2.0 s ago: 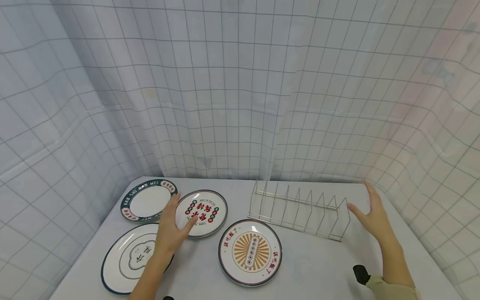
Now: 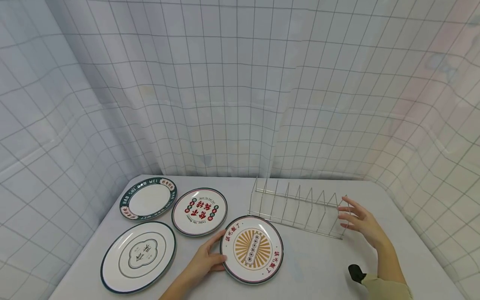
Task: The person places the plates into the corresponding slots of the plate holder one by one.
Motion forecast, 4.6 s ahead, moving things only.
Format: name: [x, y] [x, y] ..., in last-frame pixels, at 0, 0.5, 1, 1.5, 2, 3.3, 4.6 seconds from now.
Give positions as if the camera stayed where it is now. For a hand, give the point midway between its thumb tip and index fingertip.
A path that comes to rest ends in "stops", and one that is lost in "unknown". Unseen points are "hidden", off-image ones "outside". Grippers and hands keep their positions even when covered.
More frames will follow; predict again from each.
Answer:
plate with orange sunburst: [252, 250] [252, 252] [254, 259] [250, 238] [271, 197] [329, 188] [330, 202]
left hand: [218, 243] [216, 242] [219, 243] [217, 224] [242, 186] [325, 181] [296, 188]

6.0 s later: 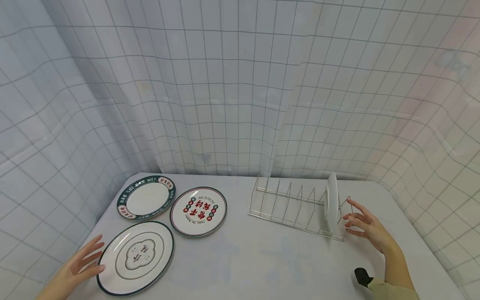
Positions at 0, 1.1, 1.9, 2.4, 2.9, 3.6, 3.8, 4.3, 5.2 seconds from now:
white plate with flower outline: [136, 257] [136, 255] [132, 246] [156, 216] [214, 188] [282, 179] [296, 182] [315, 187] [318, 197]
left hand: [98, 247] [103, 256] [92, 242] [119, 213] [183, 182] [257, 169] [274, 171] [302, 175] [317, 191]

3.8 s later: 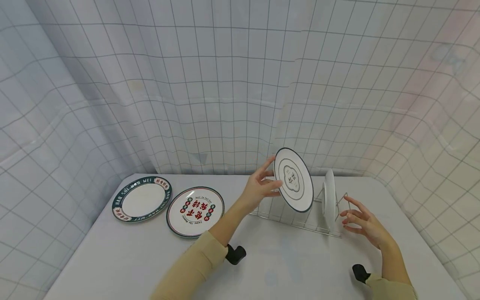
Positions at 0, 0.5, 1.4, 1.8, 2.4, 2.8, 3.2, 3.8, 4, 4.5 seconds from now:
white plate with flower outline: [293, 180] [312, 185] [316, 195] stops
left hand: [270, 170] [299, 174] [314, 189] [311, 189] [245, 185] [189, 199] [157, 210] [166, 217] [166, 217] [165, 211]

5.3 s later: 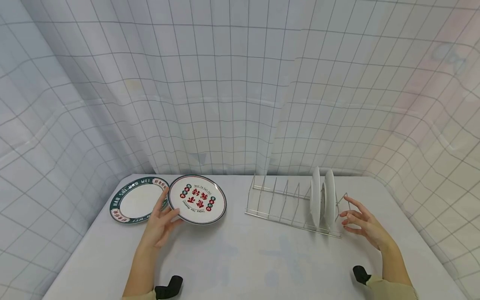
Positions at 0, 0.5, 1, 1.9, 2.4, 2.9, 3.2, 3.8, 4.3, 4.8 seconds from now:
plate with red characters: [197, 199] [221, 178] [262, 176] [299, 185] [303, 193] stops
left hand: [166, 198] [191, 178] [236, 173] [284, 176] [298, 185] [299, 188] [294, 188] [213, 182] [142, 194] [102, 213]

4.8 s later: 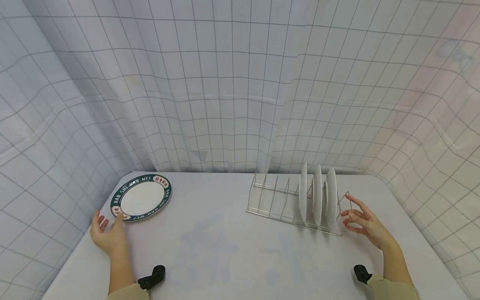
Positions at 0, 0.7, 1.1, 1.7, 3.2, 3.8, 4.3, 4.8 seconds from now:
plate with green lettered rim: [141, 197] [141, 198] [142, 198] [148, 199] [226, 167] [273, 170] [287, 177] [294, 189]
left hand: [103, 210] [112, 213] [114, 213] [122, 211] [199, 170] [249, 169] [268, 173] [285, 186]

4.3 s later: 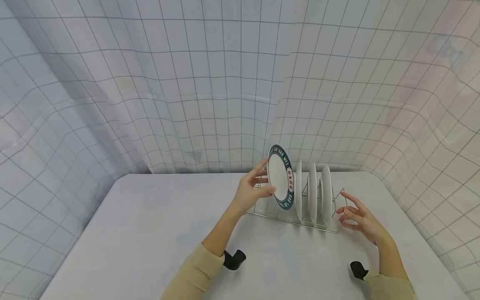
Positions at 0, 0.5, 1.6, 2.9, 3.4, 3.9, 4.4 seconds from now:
plate with green lettered rim: [281, 177] [287, 188] [278, 184] stops
wire plate rack: [292, 206] [292, 206] [292, 206] [287, 210] [287, 211] [286, 211] [279, 207]
left hand: [263, 173] [280, 185] [269, 202] [265, 202] [308, 231] [311, 234] [289, 232]

